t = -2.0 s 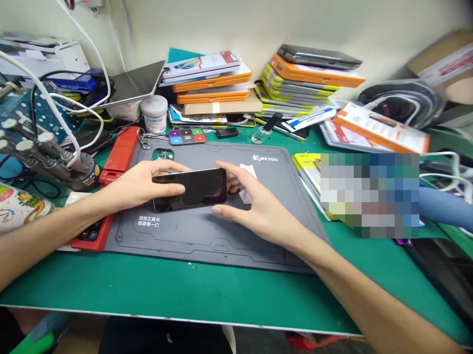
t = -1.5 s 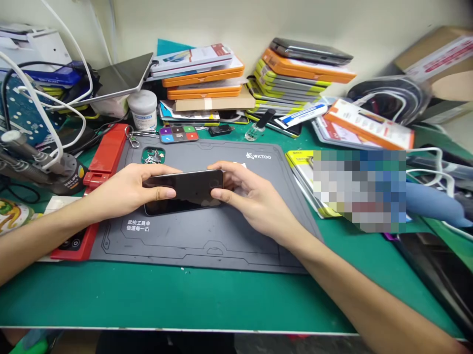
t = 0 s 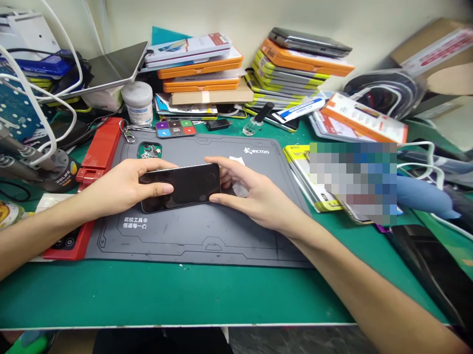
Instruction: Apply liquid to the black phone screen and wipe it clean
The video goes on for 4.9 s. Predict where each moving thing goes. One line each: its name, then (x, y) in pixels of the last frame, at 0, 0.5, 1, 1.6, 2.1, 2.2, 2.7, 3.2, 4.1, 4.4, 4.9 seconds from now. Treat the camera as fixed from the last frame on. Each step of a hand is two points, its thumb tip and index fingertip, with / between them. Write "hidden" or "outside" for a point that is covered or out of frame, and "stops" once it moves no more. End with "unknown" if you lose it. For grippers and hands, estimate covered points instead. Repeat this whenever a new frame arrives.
black smartphone: (180, 188) (180, 188) (173, 187) (170, 198) stops
small clear glass bottle: (251, 127) (251, 127) (251, 127) (246, 126) (200, 159) (200, 164) (201, 160) (203, 158) (193, 151) (194, 156) (193, 157)
black brush cap: (263, 113) (263, 113) (263, 113) (260, 110) (213, 141) (212, 146) (211, 143) (215, 142) (202, 139) (202, 140) (218, 127)
left hand: (180, 188)/(180, 173) (180, 190)/(181, 174) (165, 178)/(172, 169) (175, 203)/(178, 179) (178, 185)/(174, 176) (184, 179)/(179, 165) (205, 166)/(200, 161) (209, 167)/(201, 158) (202, 162)/(197, 151) (201, 162)/(195, 154) (201, 166)/(199, 151)
right hand: (210, 196)/(201, 162) (215, 189)/(203, 159) (250, 151)/(244, 122) (248, 111)/(256, 103) (201, 142)/(205, 148) (198, 144)/(202, 150) (203, 148)/(197, 149) (203, 143)/(211, 137) (199, 141)/(199, 136) (204, 143)/(190, 125) (212, 137)/(212, 126)

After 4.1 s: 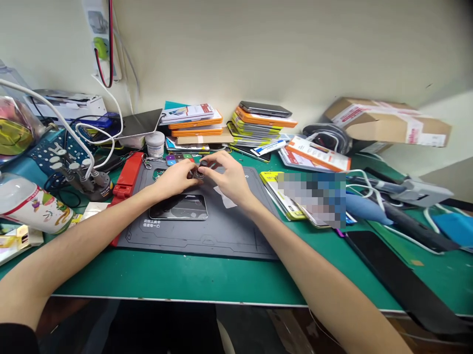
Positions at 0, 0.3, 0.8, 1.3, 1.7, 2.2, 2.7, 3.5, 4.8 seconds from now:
black brush cap: (202, 167) (202, 168) (212, 160) (235, 155) (239, 194) (231, 201) (234, 202) (233, 206) (231, 209)
left hand: (202, 183)/(199, 175) (202, 183)/(198, 178) (202, 185)/(200, 176) (180, 175)/(184, 176) (198, 219)/(195, 207) (201, 219)/(200, 203) (199, 217)/(202, 203) (199, 218)/(203, 205) (197, 219)/(204, 206)
right hand: (199, 168)/(200, 165) (203, 169)/(194, 158) (207, 166)/(208, 159) (233, 156)/(231, 152) (237, 196)/(238, 189) (231, 203)/(229, 197) (232, 204)/(231, 199) (230, 209)/(230, 203) (229, 212)/(229, 208)

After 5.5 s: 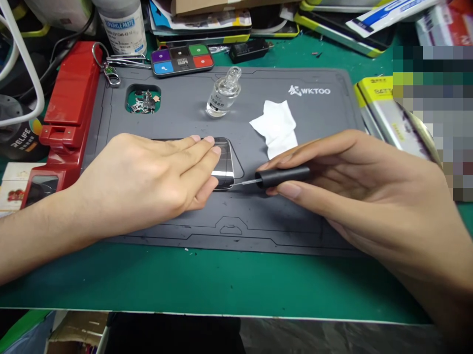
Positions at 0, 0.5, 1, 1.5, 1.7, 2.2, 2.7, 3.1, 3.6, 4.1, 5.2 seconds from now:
black brush cap: (282, 176) (276, 176) (276, 175) (308, 160) (309, 155) (307, 156) (304, 155) (298, 157) stops
left hand: (199, 179)/(220, 154) (194, 183)/(233, 154) (195, 181)/(221, 156) (195, 187)/(223, 164) (196, 185)/(224, 164) (193, 186)/(221, 164) (197, 186)/(213, 161) (196, 189)/(212, 164) (196, 189)/(211, 164) (200, 190)/(212, 164) (195, 190)/(215, 169)
right hand: (272, 187)/(282, 168) (267, 186)/(273, 168) (268, 185)/(271, 167) (301, 160)/(301, 148) (303, 157)/(302, 141) (303, 156)/(297, 144) (305, 156)/(296, 145) (295, 158)/(290, 147) stops

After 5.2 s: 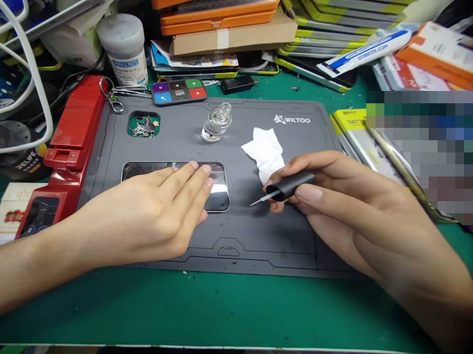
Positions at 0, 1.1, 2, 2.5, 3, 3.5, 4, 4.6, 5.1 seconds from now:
black brush cap: (290, 185) (289, 180) (287, 170) (290, 170) (292, 165) (294, 160) (334, 119) (251, 60) (219, 96)
left hand: (195, 212)/(213, 192) (198, 210)/(210, 185) (186, 193)/(220, 201) (187, 194)/(226, 192) (189, 195)/(218, 196) (200, 208)/(219, 211) (185, 175)/(181, 168) (201, 213)/(195, 160) (200, 215)/(193, 160)
right hand: (286, 185)/(279, 173) (293, 183)/(286, 168) (297, 167)/(284, 160) (303, 164)/(288, 159) (307, 161)/(289, 152) (308, 159)/(291, 149) (343, 122)/(344, 102) (252, 62)/(244, 25) (221, 107)/(206, 75)

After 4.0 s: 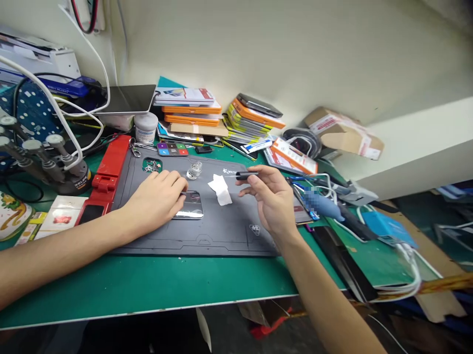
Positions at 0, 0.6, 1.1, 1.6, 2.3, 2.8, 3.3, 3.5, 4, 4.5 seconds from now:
black brush cap: (245, 175) (215, 150) (203, 159) stops
left hand: (185, 196)/(181, 192) (192, 221)/(188, 188) (192, 221)/(187, 188) (189, 223)/(187, 188) (166, 224)/(161, 189) (168, 224)/(162, 189) (168, 224)/(162, 189) (170, 222)/(162, 187) (170, 223)/(162, 185) (170, 219)/(163, 182)
right hand: (247, 176)/(248, 169) (216, 151)/(212, 138) (204, 163)/(197, 150) (224, 152)/(216, 140) (206, 212)/(198, 212) (209, 203)/(198, 202) (217, 191)/(202, 189) (215, 194)/(203, 184) (200, 208)/(198, 188) (195, 208)/(200, 188)

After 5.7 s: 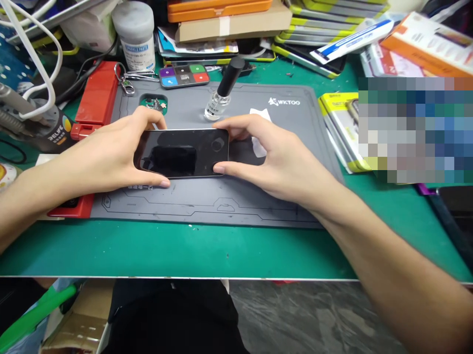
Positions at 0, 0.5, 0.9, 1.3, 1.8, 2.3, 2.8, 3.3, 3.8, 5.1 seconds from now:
black smartphone: (182, 153) (182, 154) (180, 155) (175, 162) stops
left hand: (171, 183)/(160, 130) (171, 185)/(161, 130) (171, 183)/(164, 133) (169, 184)/(166, 145) (166, 176)/(181, 151) (167, 182)/(180, 153) (167, 184)/(180, 156) (167, 183)/(180, 157) (168, 182)/(179, 154) (166, 181)/(182, 139)
right hand: (214, 167)/(211, 131) (208, 162)/(210, 134) (222, 153)/(212, 130) (209, 182)/(200, 140) (227, 170)/(218, 170) (233, 174)/(219, 173) (232, 178)/(216, 178) (229, 180)/(212, 181) (230, 178)/(216, 179) (230, 179)/(221, 177)

